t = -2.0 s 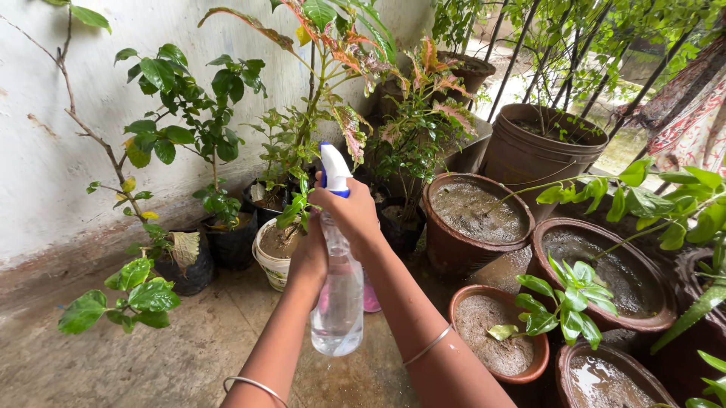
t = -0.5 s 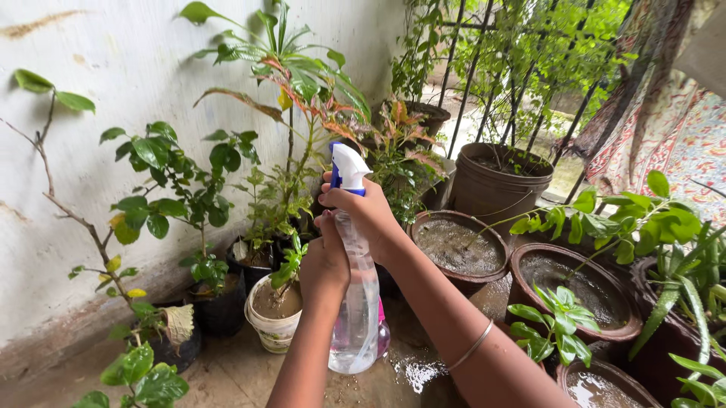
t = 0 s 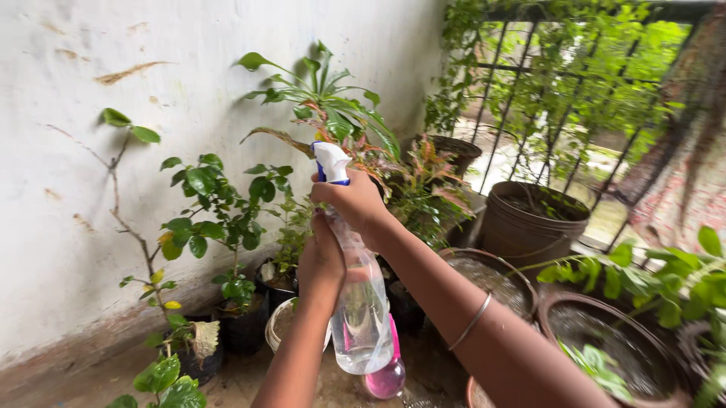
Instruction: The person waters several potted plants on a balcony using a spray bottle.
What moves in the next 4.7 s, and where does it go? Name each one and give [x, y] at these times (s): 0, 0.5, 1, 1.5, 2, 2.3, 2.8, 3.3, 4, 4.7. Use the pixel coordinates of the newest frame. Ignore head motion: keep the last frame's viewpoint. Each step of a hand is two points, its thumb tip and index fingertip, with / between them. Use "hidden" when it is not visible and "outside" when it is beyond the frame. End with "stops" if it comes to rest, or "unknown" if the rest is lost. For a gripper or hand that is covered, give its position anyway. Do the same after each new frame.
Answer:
clear spray bottle with white and blue nozzle: [353, 270] [341, 254] [348, 262] [329, 280] [323, 283] [313, 288] [310, 283] [284, 269] [259, 290] [226, 300]
left hand: [314, 212]/[344, 224] [308, 197]/[339, 219] [315, 210]/[328, 240] [296, 222]/[301, 247] [290, 236]/[290, 253] [271, 238]/[287, 263] [271, 232]/[304, 249] [249, 222]/[284, 233] [224, 244]/[267, 278] [187, 255]/[239, 282]
right hand: [318, 197]/[319, 187] [315, 177]/[313, 171] [326, 188]/[321, 183] [305, 210]/[300, 207] [294, 216]/[288, 205] [280, 218]/[279, 216] [275, 210]/[280, 209] [251, 192]/[258, 183] [224, 222]/[229, 215] [191, 230]/[193, 218]

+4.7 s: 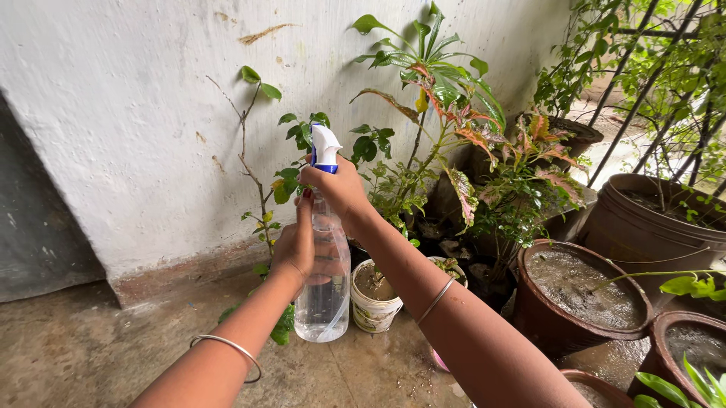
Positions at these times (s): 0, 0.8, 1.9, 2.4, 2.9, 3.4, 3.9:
clear spray bottle with white and blue nozzle: [326, 243] [362, 240] [353, 233] [367, 241] [387, 255] [376, 266] [374, 254]
left hand: [301, 196]/[336, 230] [329, 196]/[371, 230] [328, 192]/[360, 223] [343, 199]/[372, 228] [362, 209]/[391, 243] [352, 218]/[385, 252] [352, 214]/[372, 244]
right hand: [305, 176]/[307, 166] [334, 176]/[333, 173] [332, 170]/[333, 163] [348, 179]/[348, 172] [365, 190]/[364, 190] [353, 200]/[353, 200] [356, 190]/[355, 183]

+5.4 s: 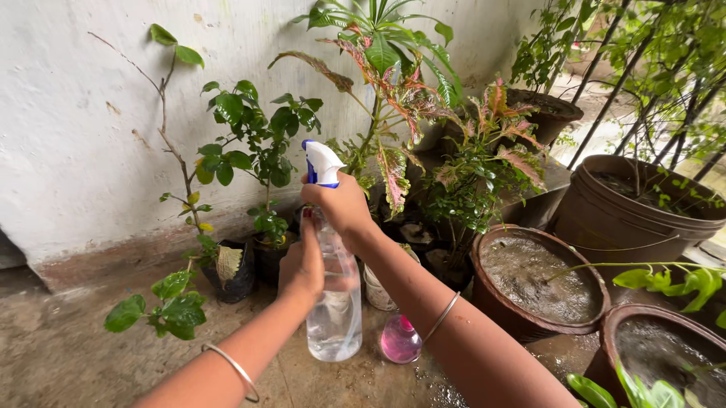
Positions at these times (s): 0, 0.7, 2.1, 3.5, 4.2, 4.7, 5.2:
clear spray bottle with white and blue nozzle: [334, 258] [295, 265] [293, 277] [330, 281] [310, 297] [289, 303] [267, 311]
left hand: [302, 215]/[337, 244] [270, 226]/[283, 249] [268, 240]/[281, 257] [310, 238]/[326, 254] [288, 247]/[306, 270] [260, 253]/[300, 281] [241, 259]/[281, 283]
right hand: [306, 194]/[306, 186] [270, 210]/[275, 197] [269, 220]/[273, 214] [310, 226]/[306, 210] [286, 235]/[286, 226] [265, 243]/[270, 229] [244, 252]/[255, 244]

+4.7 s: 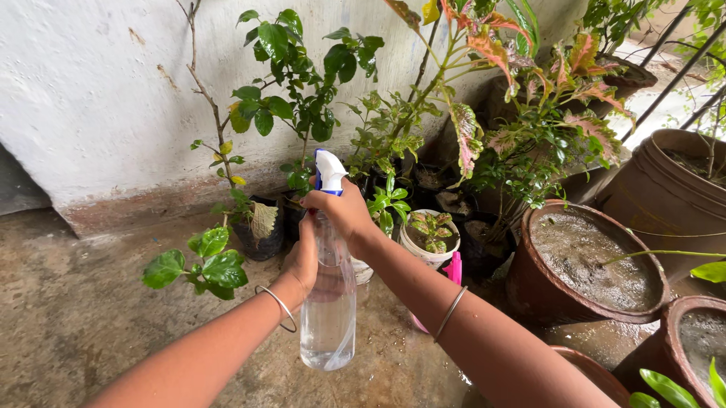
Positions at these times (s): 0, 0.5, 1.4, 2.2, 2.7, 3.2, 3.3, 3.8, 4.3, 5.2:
clear spray bottle with white and blue nozzle: [330, 267] [306, 274] [331, 282] [347, 285] [341, 262] [348, 227] [345, 234] [340, 233] [359, 233] [319, 199]
left hand: [302, 212]/[340, 245] [281, 217]/[319, 246] [305, 226]/[340, 262] [318, 229]/[354, 268] [319, 202]/[354, 236] [319, 167]/[354, 204] [313, 166]/[349, 201] [308, 166]/[339, 184] [337, 170]/[368, 213] [312, 158]/[314, 130]
right hand: [308, 201]/[312, 186] [283, 209]/[294, 201] [307, 218]/[313, 213] [321, 221]/[325, 209] [320, 193]/[322, 181] [317, 144]/[324, 133] [312, 149]/[318, 137] [316, 145]/[320, 142] [338, 146]/[340, 143] [286, 105]/[289, 95]

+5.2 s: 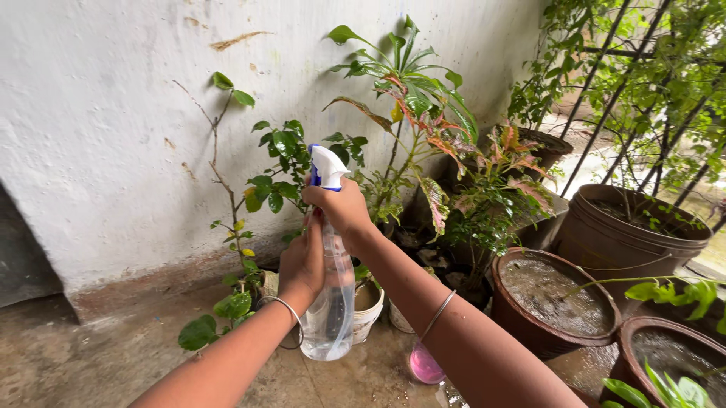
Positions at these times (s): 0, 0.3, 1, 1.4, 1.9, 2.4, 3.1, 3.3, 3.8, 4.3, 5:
clear spray bottle with white and blue nozzle: [331, 262] [323, 258] [311, 281] [317, 299] [331, 294] [340, 295] [321, 251] [310, 241] [321, 244] [321, 222] [283, 204]
left hand: [324, 230]/[321, 209] [311, 219]/[317, 227] [290, 238]/[315, 262] [288, 249]/[322, 281] [308, 247]/[333, 278] [320, 249]/[345, 279] [313, 222]/[331, 223] [304, 212]/[323, 224] [311, 205]/[329, 226] [314, 183]/[330, 207] [281, 158]/[296, 182]
right hand: [306, 195]/[306, 187] [303, 193]/[303, 183] [280, 217]/[276, 203] [279, 235]/[275, 227] [299, 232]/[295, 225] [309, 235]/[308, 228] [294, 189]/[298, 174] [286, 170]/[296, 156] [298, 176]/[300, 165] [297, 154]/[296, 140] [257, 130]/[258, 120]

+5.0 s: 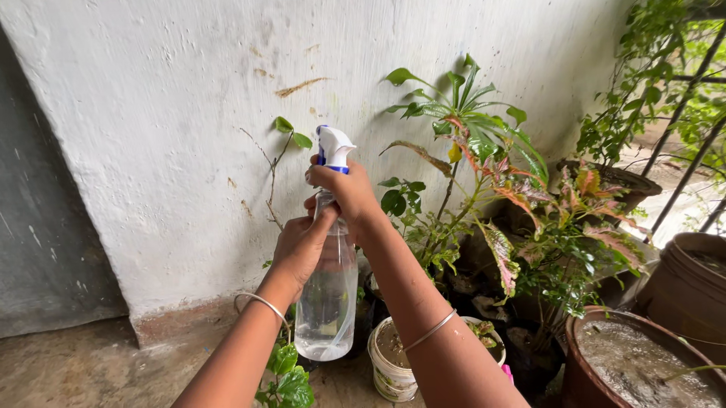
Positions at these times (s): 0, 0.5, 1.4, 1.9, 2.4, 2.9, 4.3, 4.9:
clear spray bottle with white and blue nozzle: [331, 250] [331, 251] [333, 258] [356, 276] [347, 286] [345, 291] [389, 293] [418, 296]
left hand: [333, 205]/[345, 227] [338, 205]/[346, 235] [339, 209]/[348, 239] [354, 217]/[376, 241] [315, 220]/[349, 232] [320, 225]/[350, 242] [366, 230]/[395, 259] [394, 234]/[411, 265]
right hand: [311, 175]/[313, 164] [312, 177]/[312, 167] [313, 178]/[312, 165] [334, 193]/[334, 184] [327, 204]/[328, 203] [327, 212]/[326, 203] [374, 217]/[370, 205] [402, 220]/[394, 204]

